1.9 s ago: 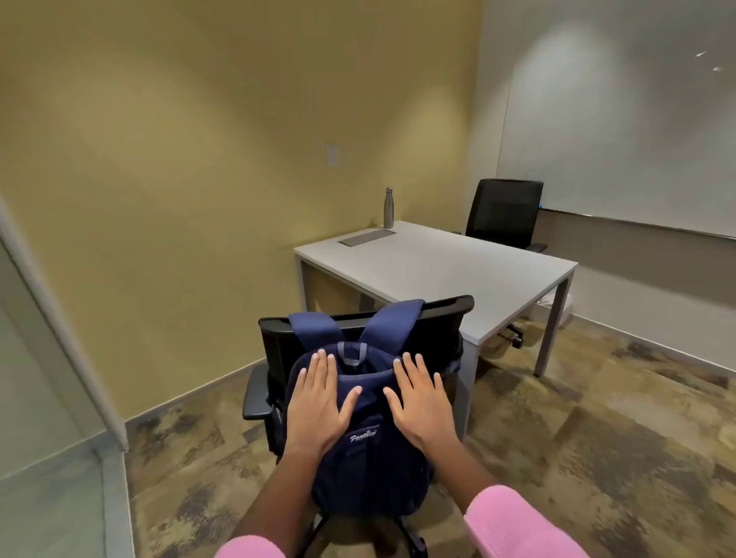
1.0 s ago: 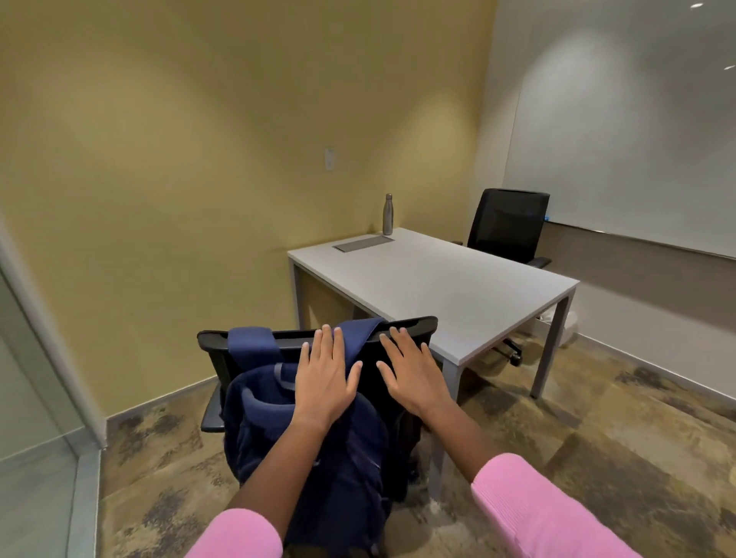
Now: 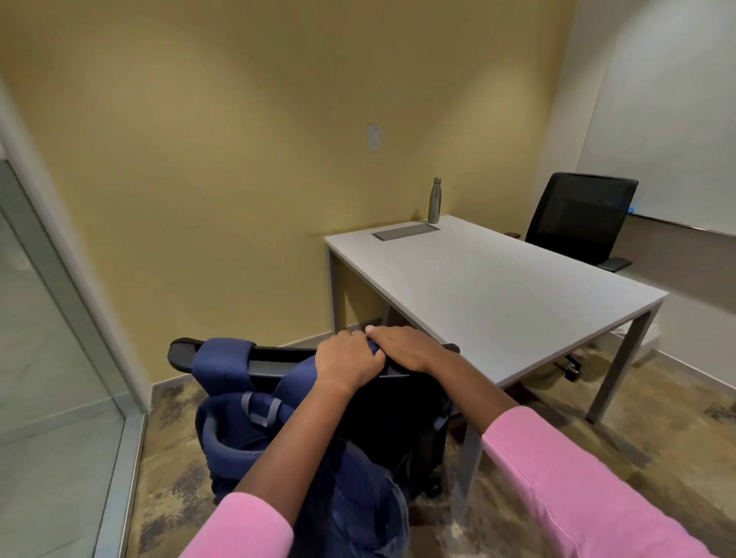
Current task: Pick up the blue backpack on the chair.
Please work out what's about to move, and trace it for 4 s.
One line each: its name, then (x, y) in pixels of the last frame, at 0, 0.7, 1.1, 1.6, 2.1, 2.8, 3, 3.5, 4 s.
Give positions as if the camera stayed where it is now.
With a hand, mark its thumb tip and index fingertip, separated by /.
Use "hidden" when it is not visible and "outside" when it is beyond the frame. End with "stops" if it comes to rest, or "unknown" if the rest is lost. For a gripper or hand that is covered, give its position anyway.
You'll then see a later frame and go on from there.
navy blue backpack: (316, 477) (316, 478) (335, 469) (321, 471) (332, 482) (330, 478) (320, 477) (315, 481) (280, 518)
black office chair: (385, 426) (401, 415) (417, 408) (407, 407) (400, 415) (391, 424) stops
left hand: (379, 341)/(357, 339) (405, 351)/(375, 325) (449, 356)/(415, 326) (430, 352)/(396, 328) (446, 354)/(411, 338) (412, 397)/(392, 348) (345, 428)/(332, 362) (251, 509)/(292, 438) (271, 471)/(307, 437)
right hand: (368, 326)/(364, 350) (382, 317)/(385, 335) (416, 304)/(429, 325) (453, 323)/(448, 342) (482, 349)/(480, 377) (412, 387)/(402, 333) (406, 381)/(400, 339) (414, 382)/(401, 346) (298, 518)/(332, 436)

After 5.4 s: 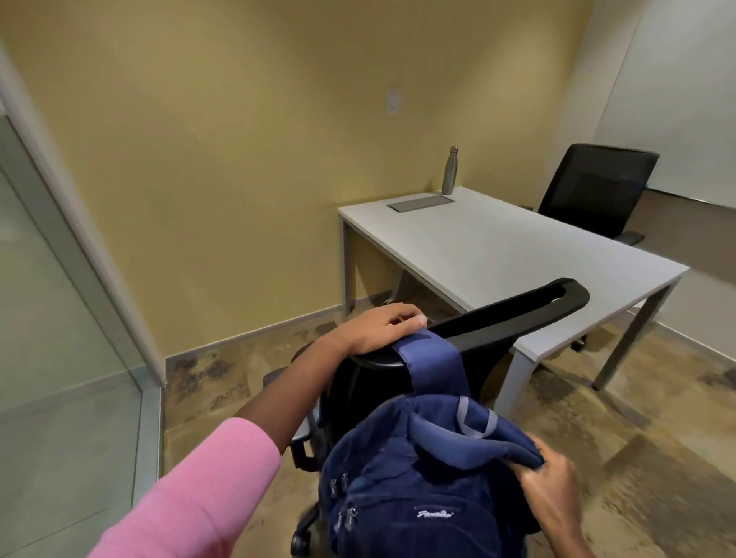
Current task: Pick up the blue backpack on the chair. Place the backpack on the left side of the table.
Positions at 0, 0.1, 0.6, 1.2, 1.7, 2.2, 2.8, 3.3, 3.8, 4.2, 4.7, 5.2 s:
navy blue backpack: (425, 483) (418, 482) (348, 463) (216, 458) (120, 357) (126, 303) (160, 229) (182, 207) (204, 170) (246, 156) (296, 142) (342, 141)
black office chair: (471, 357) (473, 359) (352, 367) stops
left hand: (423, 319)/(427, 328) (414, 315)/(418, 329) (331, 307)/(347, 331) (145, 382)/(178, 363) (65, 329)/(19, 309) (74, 231)/(43, 227) (99, 161)/(76, 166) (134, 166)/(119, 170) (175, 139)/(166, 140) (225, 128)/(217, 131) (283, 119)/(278, 119) (333, 125)/(329, 124)
right hand: (509, 451)/(502, 450) (502, 457)/(500, 449) (451, 450)/(454, 427) (290, 371)/(292, 366) (136, 214)/(144, 228) (202, 183)/(221, 172) (219, 211)/(242, 196) (224, 188)/(238, 177) (238, 162)/(251, 156) (276, 150)/(290, 147) (324, 138)/(338, 135) (372, 138)/(383, 136)

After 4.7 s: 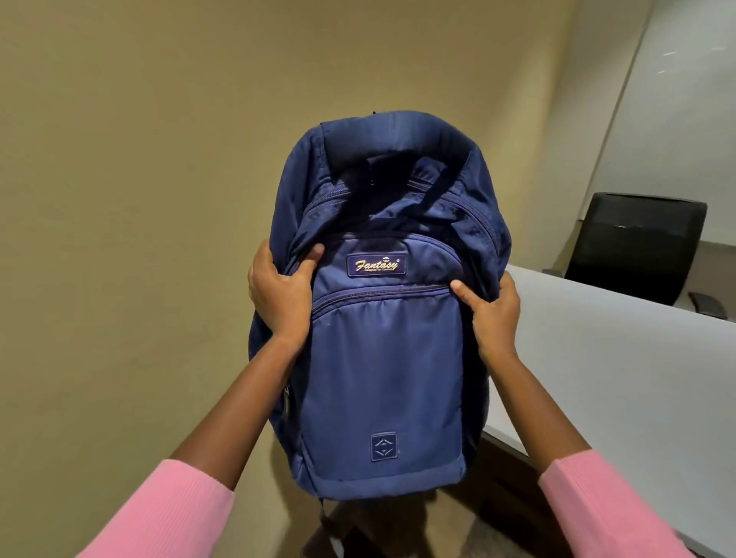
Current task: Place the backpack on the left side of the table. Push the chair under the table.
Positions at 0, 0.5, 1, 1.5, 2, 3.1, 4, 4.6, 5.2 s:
navy blue backpack: (382, 311) (419, 263) (422, 255) (418, 267) (412, 266) stops
left hand: (318, 239)/(287, 235) (386, 217)/(366, 212) (401, 223)/(385, 222) (399, 238)/(384, 239) (429, 317)/(417, 290) (441, 339)/(418, 315) (425, 442)/(410, 413) (482, 554)/(454, 496) outside
right hand: (452, 280)/(475, 264) (464, 235)/(479, 227) (446, 226)/(452, 217) (442, 239)/(446, 233) (442, 293)/(456, 285) (437, 311)/(453, 300) (445, 411)/(459, 393) outside/(518, 527) outside

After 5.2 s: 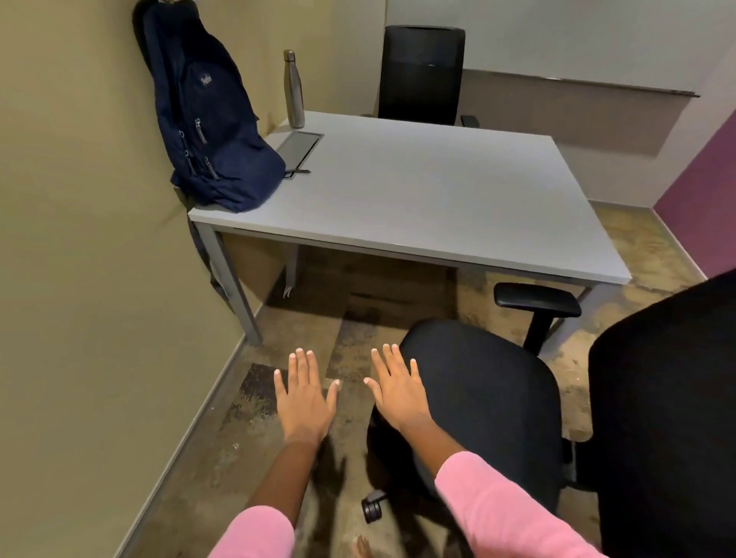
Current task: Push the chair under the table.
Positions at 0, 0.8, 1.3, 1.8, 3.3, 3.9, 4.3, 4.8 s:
black office chair: (563, 420) (563, 420) (563, 420) (563, 420) (577, 424) (574, 433) (542, 410) (500, 372)
left hand: (335, 375)/(307, 347) (498, 494)/(447, 468) outside outside outside outside outside outside/(711, 343)
right hand: (367, 377)/(375, 347) (528, 483)/(513, 439) (643, 551)/(600, 484) outside outside outside outside outside

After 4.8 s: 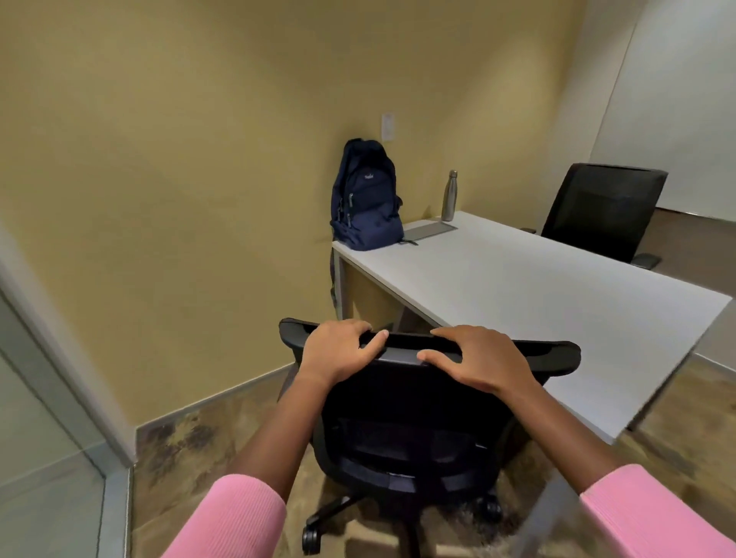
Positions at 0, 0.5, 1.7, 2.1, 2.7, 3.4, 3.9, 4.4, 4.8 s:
black office chair: (412, 423) (402, 381) (375, 347) (363, 349) (347, 353) (361, 330) (375, 322) (394, 313) (403, 307)
left hand: (383, 330)/(370, 334) (367, 286)/(363, 285) (328, 245)/(331, 250) (315, 250)/(317, 255) (292, 246)/(305, 252) (324, 231)/(332, 238) (342, 225)/(348, 232) (363, 222)/(367, 229) (374, 217)/(379, 223)
right hand: (416, 351)/(424, 330) (434, 291)/(452, 306) (353, 262)/(373, 274) (342, 271)/(355, 287) (319, 269)/(336, 278) (345, 254)/(353, 261) (372, 248)/(379, 252) (397, 242)/(405, 246) (410, 238)/(415, 241)

